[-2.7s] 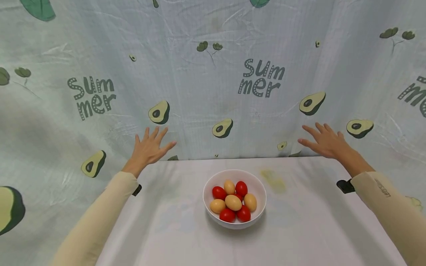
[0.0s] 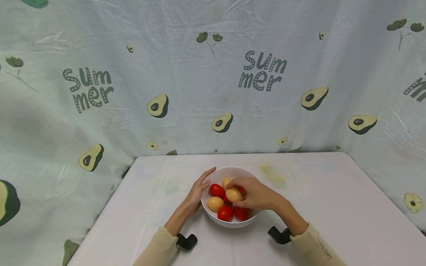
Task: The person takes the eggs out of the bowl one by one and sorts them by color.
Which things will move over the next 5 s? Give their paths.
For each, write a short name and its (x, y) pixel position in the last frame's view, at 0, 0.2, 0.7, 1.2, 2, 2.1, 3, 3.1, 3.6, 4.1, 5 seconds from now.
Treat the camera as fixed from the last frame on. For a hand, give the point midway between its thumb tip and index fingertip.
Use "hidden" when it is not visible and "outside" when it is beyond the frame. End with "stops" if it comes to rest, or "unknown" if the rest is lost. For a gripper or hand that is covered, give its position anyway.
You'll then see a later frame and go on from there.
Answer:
tan egg: (234, 195) (243, 186) (263, 171) (273, 170) (273, 177) (272, 177) (272, 177) (272, 177) (272, 181) stops
right hand: (228, 197) (236, 187) (256, 172) (267, 170) (268, 176) (267, 176) (266, 177) (267, 176) (266, 167) (242, 172) (209, 195)

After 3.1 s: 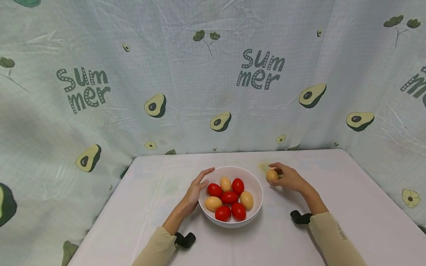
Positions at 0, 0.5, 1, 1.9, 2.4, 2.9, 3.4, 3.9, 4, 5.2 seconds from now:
tan egg: (213, 204) (213, 204) (213, 204) (213, 204) (213, 204) (214, 206) (219, 199) (235, 184) (239, 179) (287, 170)
right hand: (266, 175) (265, 166) (242, 171) (209, 195) (206, 202) (209, 207) (215, 202) (228, 186) (233, 181) (281, 169)

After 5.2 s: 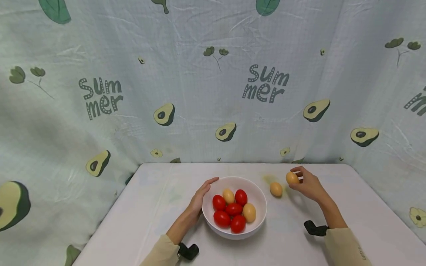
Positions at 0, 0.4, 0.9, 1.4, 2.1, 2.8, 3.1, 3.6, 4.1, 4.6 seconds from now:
tan egg: (292, 179) (290, 185) (288, 186) stops
right hand: (286, 178) (285, 184) (284, 186) (282, 186) (282, 187) (283, 186) (284, 182) (269, 173) (240, 176) (221, 187)

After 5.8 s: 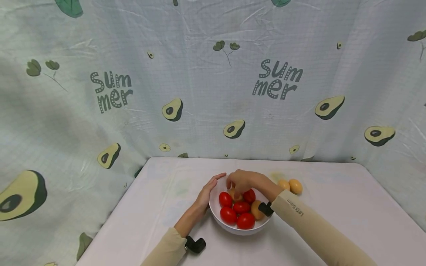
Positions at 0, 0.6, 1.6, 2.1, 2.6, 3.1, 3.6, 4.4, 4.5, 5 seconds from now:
tan egg: (235, 194) (235, 195) (236, 187) (242, 180) (257, 182) (280, 177) (300, 175) (309, 181) stops
right hand: (228, 195) (228, 199) (231, 189) (237, 182) (252, 182) (274, 178) (294, 173) (305, 180) stops

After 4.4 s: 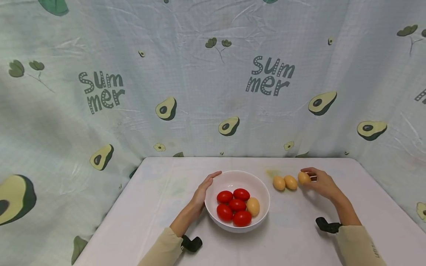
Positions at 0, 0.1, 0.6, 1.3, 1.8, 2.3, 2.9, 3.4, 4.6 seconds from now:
right hand: (299, 178) (299, 178) (299, 180) (299, 182) (299, 182) (299, 183) (297, 184) (297, 183) (284, 171)

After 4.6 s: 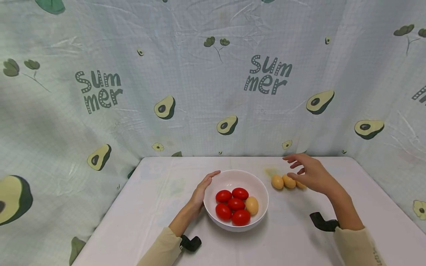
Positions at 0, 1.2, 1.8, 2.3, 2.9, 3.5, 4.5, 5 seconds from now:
tan egg: (252, 205) (252, 205) (252, 205) (252, 203) (253, 203) (253, 197) (250, 182) (260, 171)
right hand: (283, 168) (240, 198) (244, 206) (247, 206) (249, 208) (249, 204) (246, 186) (253, 175)

